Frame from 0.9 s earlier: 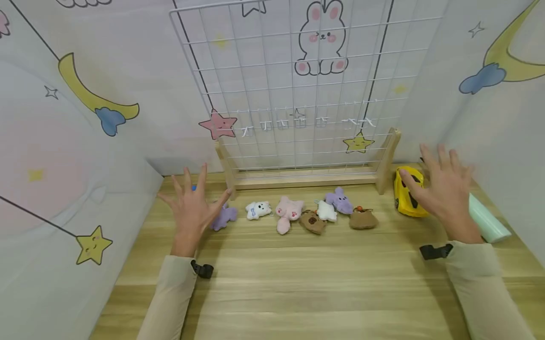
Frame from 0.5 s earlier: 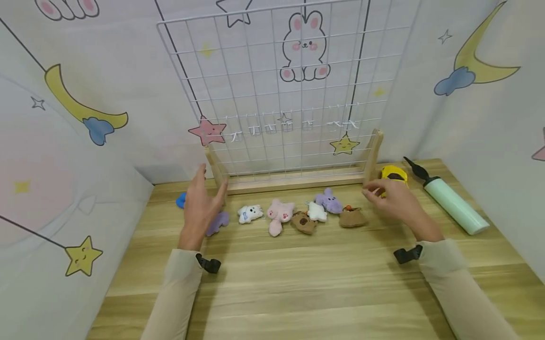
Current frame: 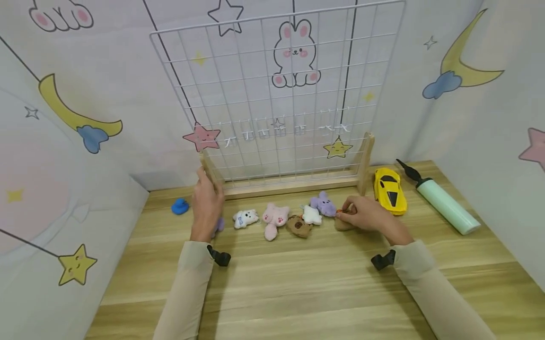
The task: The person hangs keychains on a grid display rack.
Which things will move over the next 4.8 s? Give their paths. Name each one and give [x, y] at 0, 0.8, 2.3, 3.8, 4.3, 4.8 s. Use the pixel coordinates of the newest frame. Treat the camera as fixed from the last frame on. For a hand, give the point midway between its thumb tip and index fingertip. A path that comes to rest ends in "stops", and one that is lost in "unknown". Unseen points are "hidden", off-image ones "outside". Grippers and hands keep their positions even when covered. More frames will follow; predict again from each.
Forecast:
brown capybara plush keychain: [343, 223] [352, 213] [340, 158] [338, 152] stops
purple plush keychain: [324, 204] [324, 204] [324, 204] [322, 204] [333, 209] [340, 207]
right hand: [335, 213] [343, 192] [341, 134] [316, 198] [323, 208] [332, 207]

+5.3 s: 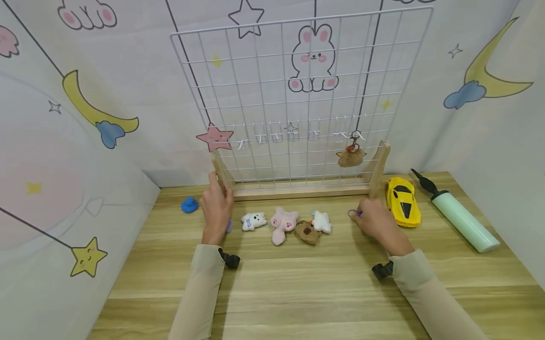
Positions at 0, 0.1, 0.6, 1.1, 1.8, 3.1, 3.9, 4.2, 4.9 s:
purple plush keychain: [358, 213] [357, 214] [356, 216] [353, 217] [336, 193] [330, 158] [338, 155] stops
right hand: [347, 216] [346, 215] [349, 218] [344, 218] [335, 180] [339, 149] [321, 189] [311, 208] [318, 215]

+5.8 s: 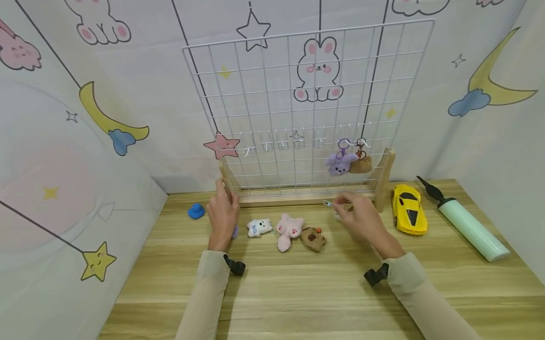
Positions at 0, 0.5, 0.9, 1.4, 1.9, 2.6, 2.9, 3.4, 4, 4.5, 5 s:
white dog plush keychain: [336, 212] [330, 201] [323, 184] [312, 166] [313, 171] [316, 160] stops
left hand: [226, 185] [226, 185] [226, 185] [226, 185] [226, 185] [226, 185] [226, 185] [226, 185] [225, 185] [293, 216] [312, 232]
right hand: [328, 204] [329, 188] [326, 171] [319, 155] [317, 157] [317, 201] [347, 199] [380, 170] [376, 175] stops

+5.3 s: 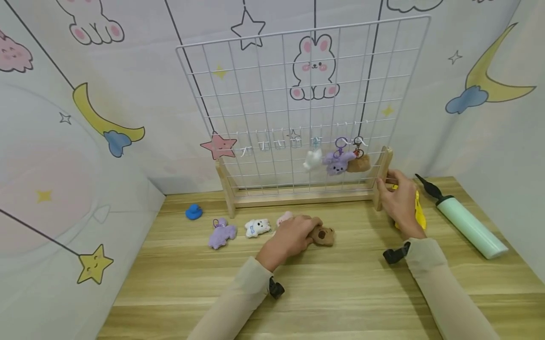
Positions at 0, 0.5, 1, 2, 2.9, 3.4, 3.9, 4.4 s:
brown capybara plush keychain: [323, 236] [329, 237] [326, 231] [313, 188] [307, 164] [307, 162] [305, 162] [298, 167]
left hand: [313, 230] [317, 229] [316, 218] [295, 171] [283, 156] [284, 154] [284, 150] [279, 166]

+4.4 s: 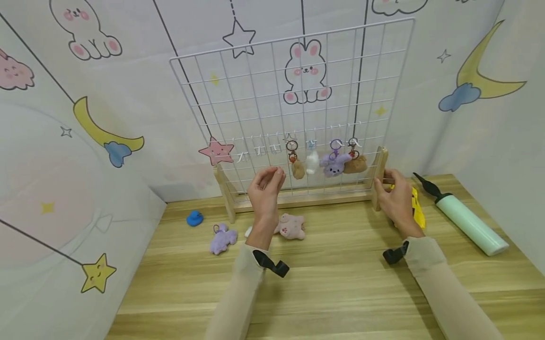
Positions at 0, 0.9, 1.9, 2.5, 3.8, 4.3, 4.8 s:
pink plush keychain: [291, 227] [296, 229] [300, 227] [297, 229] [302, 226] [304, 223] [301, 204]
left hand: [275, 170] [298, 221] [296, 223] [302, 214] [305, 217] [304, 213] [290, 189]

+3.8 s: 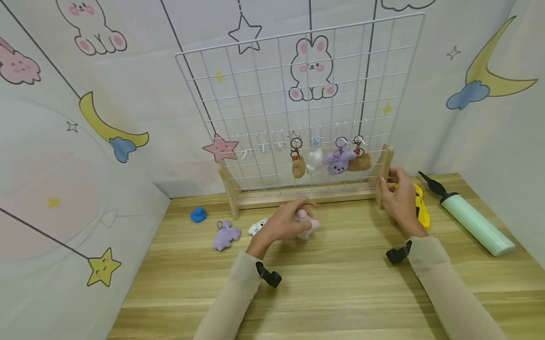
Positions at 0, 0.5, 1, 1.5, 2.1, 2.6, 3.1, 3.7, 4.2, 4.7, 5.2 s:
pink plush keychain: [306, 224] [308, 221] [306, 202] [290, 180] [287, 172] [286, 171] [282, 167] stops
white dog plush keychain: [256, 228] [256, 228] [256, 228] [256, 228] [256, 228] [256, 228] [256, 228] [256, 228] [265, 225] [268, 221] [273, 215]
left hand: [308, 215] [308, 211] [294, 187] [275, 162] [275, 154] [272, 152] [265, 155] [265, 198] [265, 219] [267, 216] [275, 203]

